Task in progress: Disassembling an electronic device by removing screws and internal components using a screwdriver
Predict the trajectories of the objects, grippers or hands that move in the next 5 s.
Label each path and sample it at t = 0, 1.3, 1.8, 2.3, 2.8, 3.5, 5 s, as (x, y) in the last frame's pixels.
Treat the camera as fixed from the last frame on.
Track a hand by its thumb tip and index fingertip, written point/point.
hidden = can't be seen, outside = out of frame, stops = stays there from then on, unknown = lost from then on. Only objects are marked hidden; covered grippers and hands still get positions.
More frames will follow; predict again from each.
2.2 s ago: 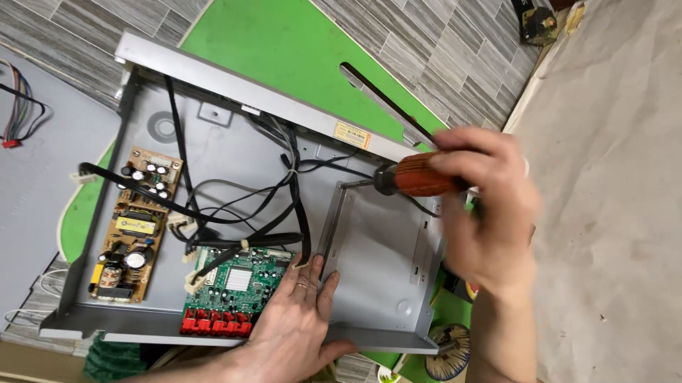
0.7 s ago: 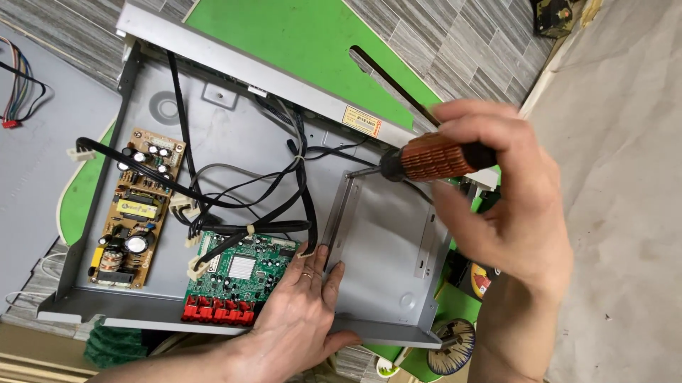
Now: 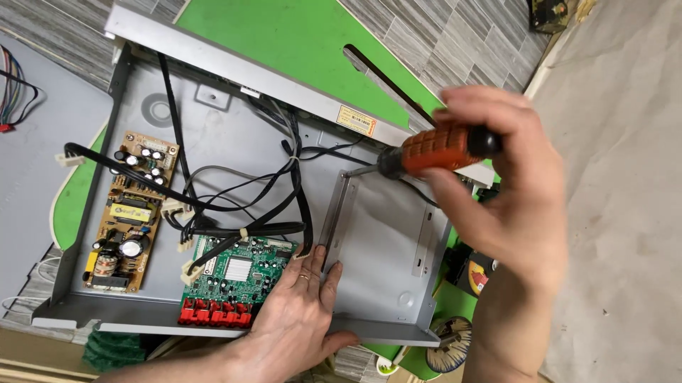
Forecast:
orange-handled screwdriver: (421, 153) (413, 173) (416, 165) (413, 188) (420, 168) (424, 165) (433, 154)
small metal screw: (346, 174) (345, 177) (343, 176) (342, 179) (348, 178) (357, 180) (360, 179)
right hand: (424, 161)/(462, 106) (426, 176)/(447, 141) (410, 162)/(468, 133) (472, 201)/(472, 161) (515, 150)/(475, 128) (472, 189)/(442, 132) (527, 134)/(459, 101)

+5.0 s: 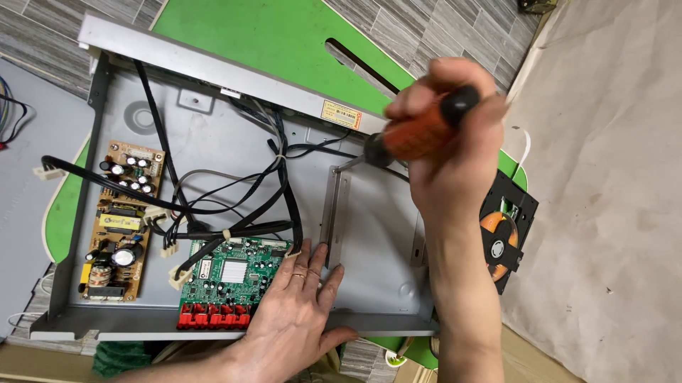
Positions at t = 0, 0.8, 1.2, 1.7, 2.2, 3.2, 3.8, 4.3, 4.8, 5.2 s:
orange-handled screwdriver: (407, 139) (396, 157) (396, 158) (400, 157) (395, 181) (420, 149) (430, 132) (483, 149) (432, 203) (416, 234)
narrow gray metal bracket: (335, 215) (344, 214) (366, 192) (369, 188) (370, 190) (374, 186) (374, 188) (380, 203) (379, 197) (393, 239)
small metal screw: (337, 170) (329, 170) (321, 174) (322, 181) hidden hidden hidden (355, 182) hidden hidden
left hand: (358, 335)/(340, 265) (360, 336)/(339, 267) (368, 334)/(355, 260) (289, 204)/(331, 174) (307, 179)/(335, 150) (307, 171)/(337, 147) (309, 174)/(337, 149) (351, 184)/(362, 165) (358, 187)/(359, 164) (392, 230)/(395, 186)
right hand: (496, 112)/(431, 84) (431, 158)/(421, 131) (475, 151)/(431, 121) (487, 132)/(436, 113) (454, 178)/(423, 166) (462, 139)/(454, 108) (478, 102)/(491, 87) (570, 113)/(578, 100) (407, 214)/(416, 175) (393, 238)/(410, 241)

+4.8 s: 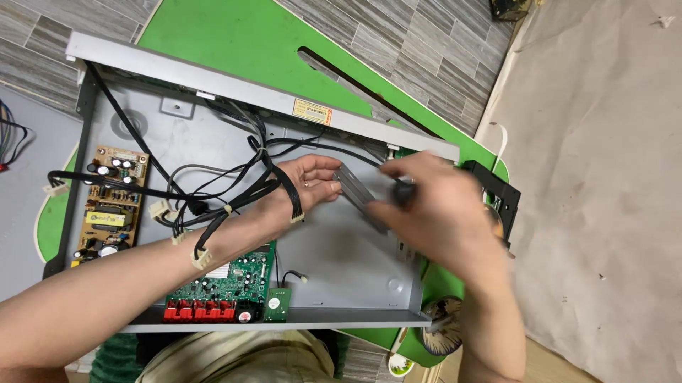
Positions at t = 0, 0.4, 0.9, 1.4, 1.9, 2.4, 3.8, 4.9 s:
orange-handled screwdriver: (403, 193) (391, 223) (389, 289) outside (512, 373) outside outside outside
narrow gray metal bracket: (360, 197) (369, 230) (341, 300) (344, 314) (355, 334) (356, 336) (374, 339) (313, 267)
small metal screw: hidden hidden hidden (360, 266) (378, 289) (384, 296) (405, 341) (411, 316)
left hand: (339, 187)/(341, 167) (365, 218)/(367, 179) (349, 284)/(370, 254) (355, 309)/(360, 244) (369, 329)/(375, 265) (373, 329)/(380, 266) (379, 347)/(403, 298) (330, 254)/(341, 238)
right hand: (381, 205)/(386, 168) (370, 229)/(386, 231) (350, 288)/(389, 300) outside outside outside outside outside

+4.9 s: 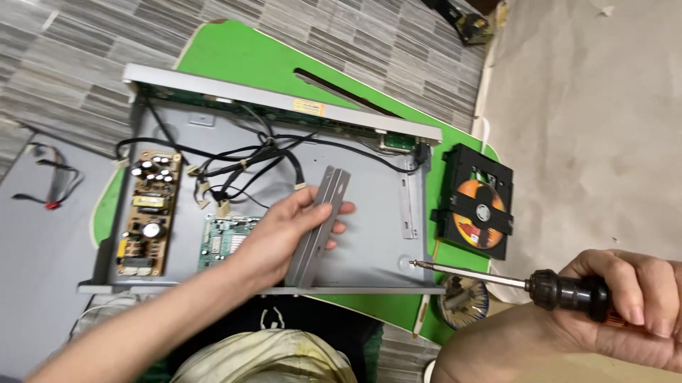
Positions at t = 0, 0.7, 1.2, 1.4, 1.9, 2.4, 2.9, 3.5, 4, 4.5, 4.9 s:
orange-handled screwdriver: (554, 292) (550, 298) (550, 300) (544, 298) (528, 288) (468, 181) (408, 139) (415, 136) (408, 134) (379, 130) (350, 127)
narrow gray metal bracket: (318, 227) (361, 233) (348, 215) (343, 208) (331, 192) (323, 190) (317, 192) (327, 180) (320, 179) stops
small metal screw: (412, 262) (417, 276) (418, 279) (414, 280) (406, 277) (354, 196) (319, 165) (323, 163) (317, 162) hidden hidden
left hand: (330, 209)/(340, 200) (352, 219)/(360, 218) (349, 206)/(374, 195) (341, 187)/(378, 163) (311, 202)/(312, 189) (340, 277)/(320, 223) (345, 277)/(315, 226) (331, 241)/(336, 225) (323, 230)/(324, 210) stops
right hand: outside/(677, 342) (674, 350)/(660, 329) (676, 348)/(658, 335) (672, 340)/(653, 332) (653, 321)/(635, 307) (602, 148)/(562, 149) (510, 86)/(476, 99) (521, 82)/(484, 96) (509, 77)/(472, 92) (465, 70)/(432, 84) (409, 69)/(390, 88)

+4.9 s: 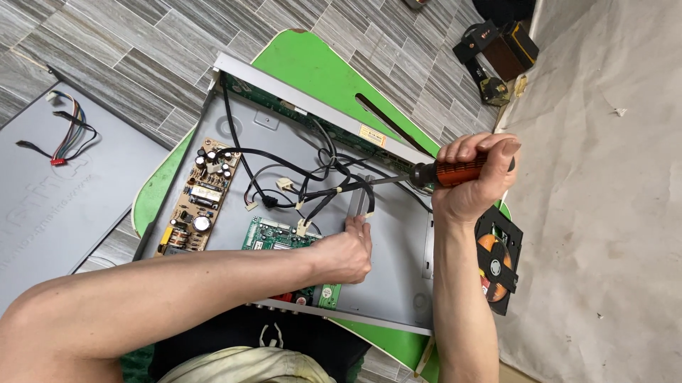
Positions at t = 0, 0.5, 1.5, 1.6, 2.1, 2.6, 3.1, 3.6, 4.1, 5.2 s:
orange-handled screwdriver: (435, 174) (426, 174) (418, 172) (417, 171) (417, 170) (415, 169) (409, 157) (430, 160) (441, 171) (442, 178)
right hand: (513, 142)/(484, 151) (504, 140)/(477, 150) (493, 138)/(466, 147) (495, 137)/(467, 146) (502, 140)/(470, 148) (497, 139)/(469, 146) (442, 148)/(458, 112) (435, 159)/(454, 134) (453, 174)/(458, 163) (451, 170)/(460, 172)

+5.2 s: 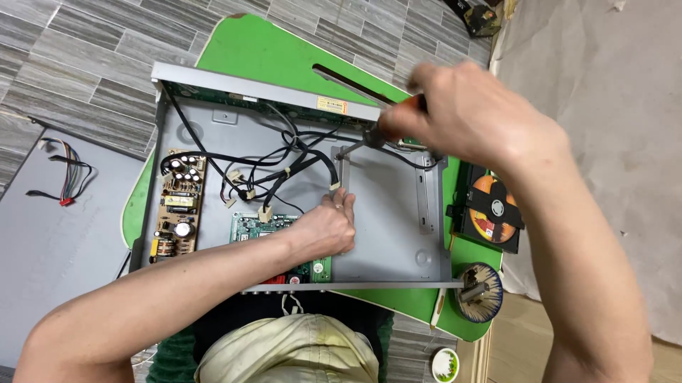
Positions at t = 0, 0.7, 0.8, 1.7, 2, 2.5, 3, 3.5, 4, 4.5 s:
orange-handled screwdriver: (388, 128) (380, 117) (380, 122) (365, 115) (367, 123) (373, 117) (372, 120) (380, 118) (378, 114) (380, 124)
left hand: (351, 233)/(351, 199) (344, 221)/(351, 199) (342, 220)/(350, 200) (306, 209)/(328, 189) (309, 206)/(323, 192) (307, 207)/(319, 198) (305, 210)/(314, 206) (302, 211)/(321, 197) (301, 212)/(308, 210) (309, 208)/(320, 195)
right hand: (391, 117)/(406, 117) (391, 124)/(387, 85) (392, 114)/(398, 115) (362, 116)/(368, 94) (382, 135)/(370, 117) (376, 116)/(410, 97) (377, 116)/(394, 107) (381, 126)/(388, 91) (378, 112)/(398, 94) (381, 122)/(397, 111)

